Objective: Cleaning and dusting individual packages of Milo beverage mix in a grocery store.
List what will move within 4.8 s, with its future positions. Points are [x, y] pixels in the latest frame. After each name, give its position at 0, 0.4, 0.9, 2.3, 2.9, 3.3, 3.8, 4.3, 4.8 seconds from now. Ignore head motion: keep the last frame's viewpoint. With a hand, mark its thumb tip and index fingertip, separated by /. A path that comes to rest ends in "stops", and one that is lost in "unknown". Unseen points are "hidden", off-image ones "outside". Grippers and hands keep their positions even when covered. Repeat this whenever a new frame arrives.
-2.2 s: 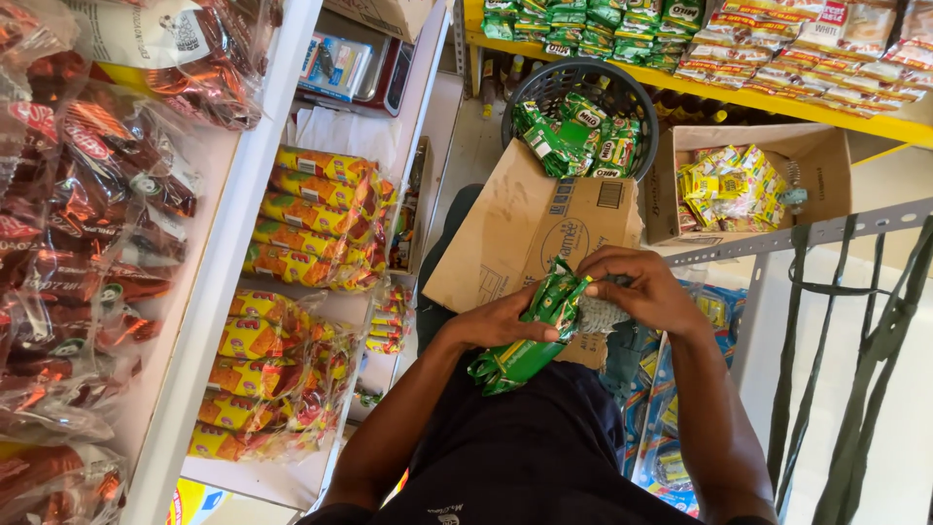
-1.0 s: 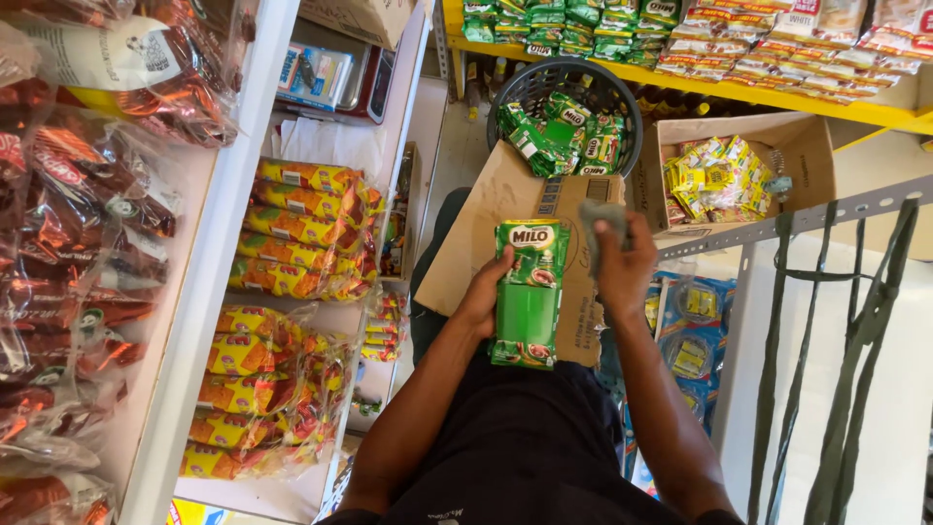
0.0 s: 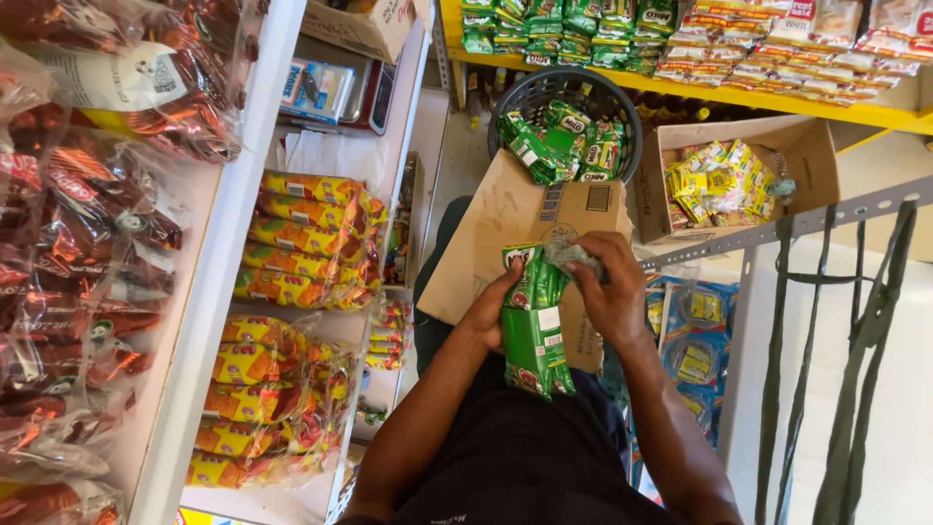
green Milo sachet bundle: [535, 324] [534, 331] [536, 332] [536, 331] [533, 296] [527, 294] [536, 275] [535, 264] [544, 288]
grey cleaning cloth: [571, 258] [575, 279] [585, 263] [565, 273] [572, 266] [605, 255] [575, 276] [550, 278] [547, 272]
left hand: [517, 261]/[542, 280] [522, 251]/[559, 279] [521, 250]/[561, 278] [521, 259]/[548, 280] [508, 214]/[542, 233] [495, 219]/[528, 234] [493, 208]/[509, 206] [526, 230]/[538, 225] [530, 242]/[549, 260]
right hand: [569, 262]/[575, 245] [579, 278]/[578, 267] [589, 267]/[594, 253] [576, 274]/[574, 266] [568, 271]/[577, 262] [610, 244]/[617, 238] [537, 307]/[560, 265] [548, 290]/[550, 249] [551, 281]/[553, 259]

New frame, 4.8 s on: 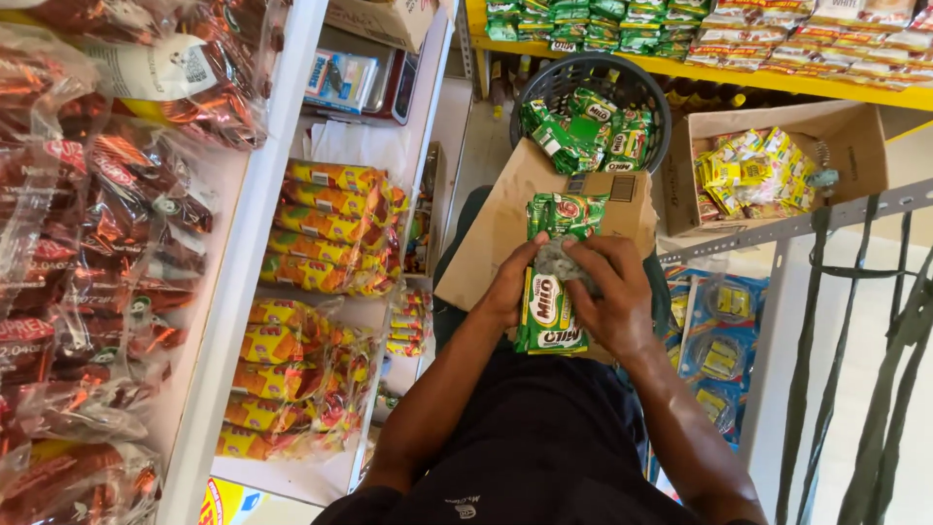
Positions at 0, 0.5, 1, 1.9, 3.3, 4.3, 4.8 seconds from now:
green Milo sachet bundle: [557, 277] [551, 286] [546, 286] [541, 291] [550, 296] [543, 287] [554, 287]
grey cleaning cloth: [560, 261] [584, 242] [627, 210] [619, 226] [575, 282] [605, 262] [612, 252]
left hand: [543, 231]/[562, 249] [539, 246]/[559, 262] [527, 246]/[550, 254] [526, 240]/[547, 249] [534, 232]/[558, 247] [508, 226]/[549, 236] [522, 229]/[558, 246]
right hand: [564, 270]/[566, 248] [585, 245]/[585, 223] [621, 209]/[637, 188] [614, 226]/[619, 204] [573, 303]/[568, 281] [602, 266]/[608, 249] [610, 251]/[619, 232]

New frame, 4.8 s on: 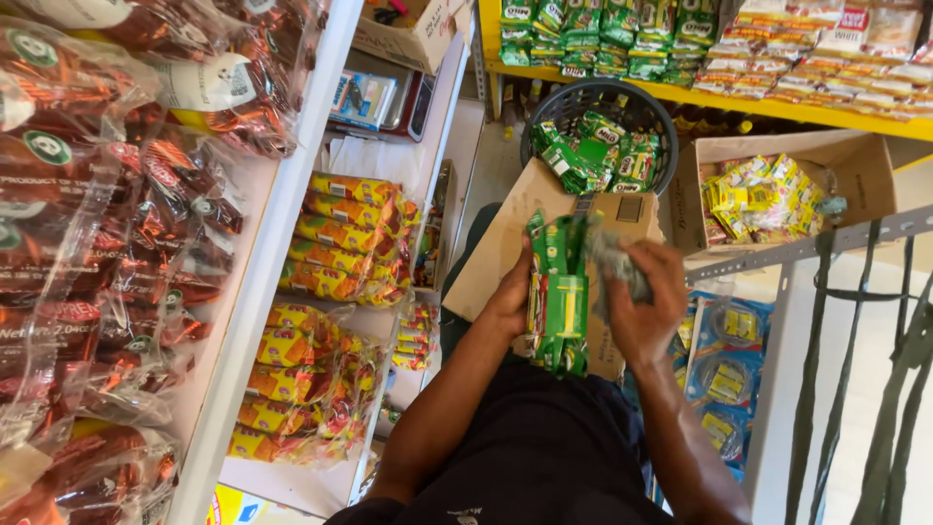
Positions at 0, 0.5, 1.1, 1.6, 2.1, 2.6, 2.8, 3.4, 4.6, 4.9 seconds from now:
green Milo sachet bundle: [558, 298] [558, 275] [549, 236] [587, 334] [572, 302] [565, 302] [569, 309] [551, 288] [554, 299] [552, 311]
grey cleaning cloth: [615, 264] [618, 267] [609, 322] [632, 289] [657, 254] [592, 269] [635, 235] [611, 261] [631, 254] [617, 249]
left hand: [528, 240]/[563, 258] [504, 220]/[549, 226] [431, 234]/[496, 194] [575, 345]/[599, 312] [564, 317]/[571, 291] [565, 322]/[570, 288] [558, 324]/[562, 302] [528, 271]/[544, 282] [529, 289]/[550, 289] [538, 298]/[553, 292]
right hand: [613, 263]/[622, 245] [624, 261]/[613, 245] [593, 295]/[608, 249] [636, 300]/[614, 283] [648, 256]/[662, 218] [603, 287]/[579, 269] [635, 242]/[627, 226] [609, 262]/[605, 245] [623, 245]/[631, 236] [624, 250]/[612, 234]

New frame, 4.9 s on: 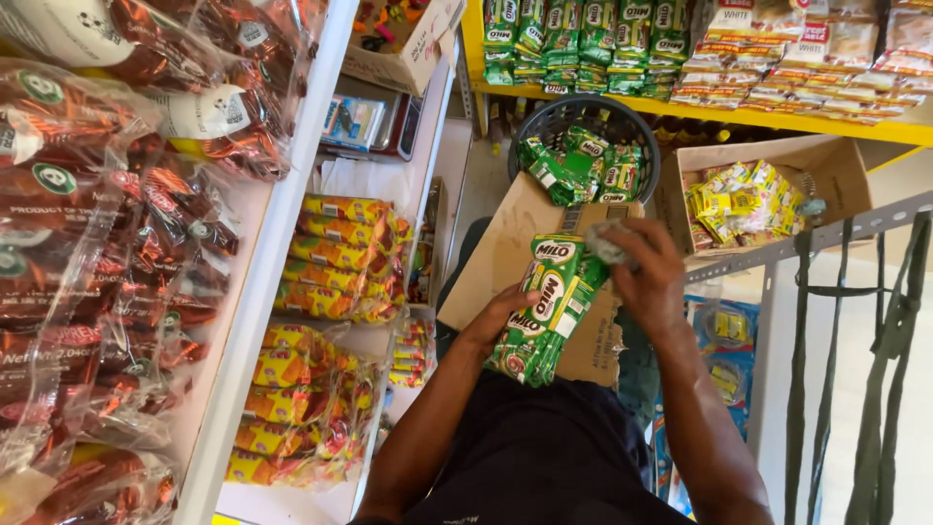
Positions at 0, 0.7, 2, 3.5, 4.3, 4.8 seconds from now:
green Milo sachet bundle: [548, 309] [557, 304] [579, 309] [553, 267] [557, 251] [561, 243]
grey cleaning cloth: [608, 245] [627, 213] [635, 253] [643, 225] [592, 248] [616, 270]
left hand: [533, 297]/[548, 290] [563, 312]/[561, 274] [582, 331]/[578, 276] [554, 305]/[533, 239] [535, 284]/[546, 222] [539, 257]/[527, 209]
right hand: [615, 245]/[602, 230] [625, 231]/[605, 219] [608, 281]/[604, 257] [636, 221]/[646, 202] [605, 257]/[586, 236] [629, 269]/[614, 237]

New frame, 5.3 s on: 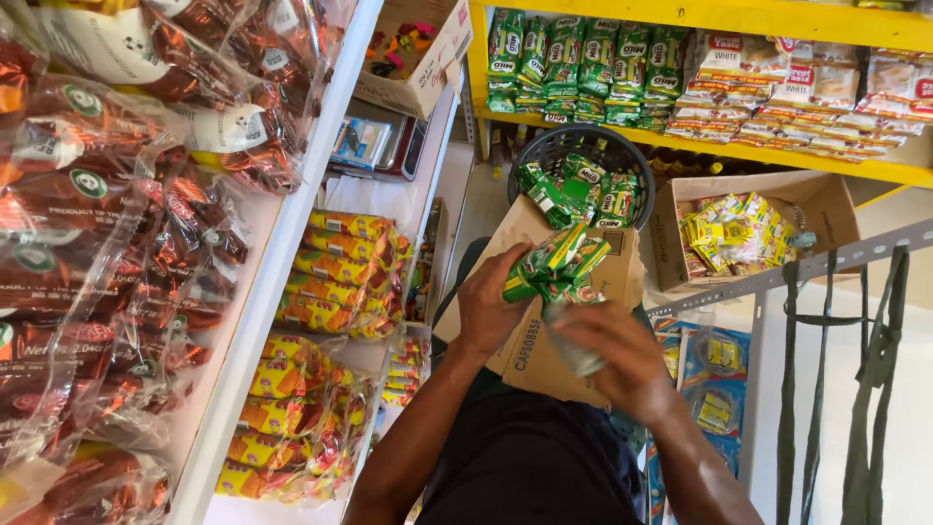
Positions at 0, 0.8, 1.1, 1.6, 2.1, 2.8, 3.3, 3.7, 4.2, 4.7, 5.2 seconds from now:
green Milo sachet bundle: [555, 270] [549, 287] [541, 300] [543, 292] [551, 295] [550, 322] [551, 340] [562, 351] [554, 351] [555, 354] [549, 341]
grey cleaning cloth: [573, 340] [619, 318] [558, 318] [548, 343] [617, 282] [589, 313] [590, 299] [615, 288] [604, 299] [590, 310] [632, 308]
left hand: [542, 285]/[531, 243] [538, 308]/[528, 261] [529, 286]/[548, 281] [518, 281]/[551, 295] [523, 278]/[555, 286] [569, 319]/[556, 295] [578, 343]/[565, 301] [580, 358]/[568, 304] [568, 341]/[560, 314] [584, 344]/[567, 309] [560, 333]/[555, 303]
right hand: [585, 343]/[558, 329] [610, 309]/[639, 257] [578, 326]/[552, 305] [554, 357]/[546, 338] [621, 262]/[629, 262] [570, 315]/[576, 288] [603, 313]/[582, 264] [615, 288]/[604, 259] [608, 308]/[590, 291] [598, 322]/[580, 307] [626, 306]/[607, 290]

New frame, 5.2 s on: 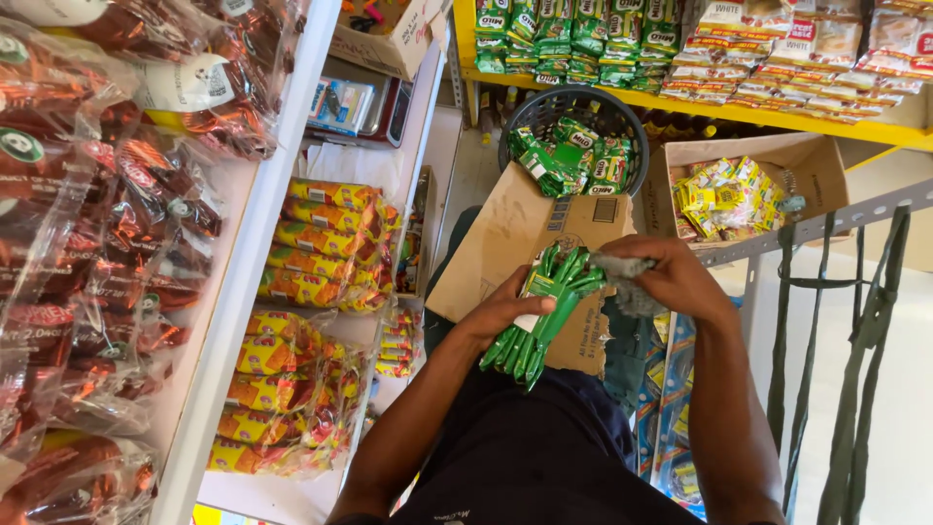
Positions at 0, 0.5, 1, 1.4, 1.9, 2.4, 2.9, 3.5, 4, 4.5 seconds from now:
green Milo sachet bundle: [541, 314] [537, 320] [531, 320] [542, 292] [536, 270] [517, 242] [510, 234] [511, 236] [526, 232] [514, 235]
grey cleaning cloth: [625, 279] [607, 295] [607, 292] [606, 267] [582, 256] [535, 330] [570, 285] [566, 274] [556, 279] [550, 292]
left hand: [552, 305]/[547, 276] [559, 316]/[551, 277] [545, 320]/[552, 280] [529, 265]/[549, 277] [516, 252]/[543, 263] [492, 217]/[539, 225] [527, 230]/[523, 231] [542, 247]/[518, 229] [514, 217]/[513, 211] [520, 222]/[513, 225]
right hand: [619, 277]/[600, 260] [606, 296]/[586, 283] [592, 292]/[583, 266] [595, 254]/[613, 235] [591, 265]/[583, 230] [553, 334]/[537, 317] [545, 295]/[574, 254] [562, 270]/[565, 249] [575, 274]/[540, 261] [569, 296]/[532, 270]

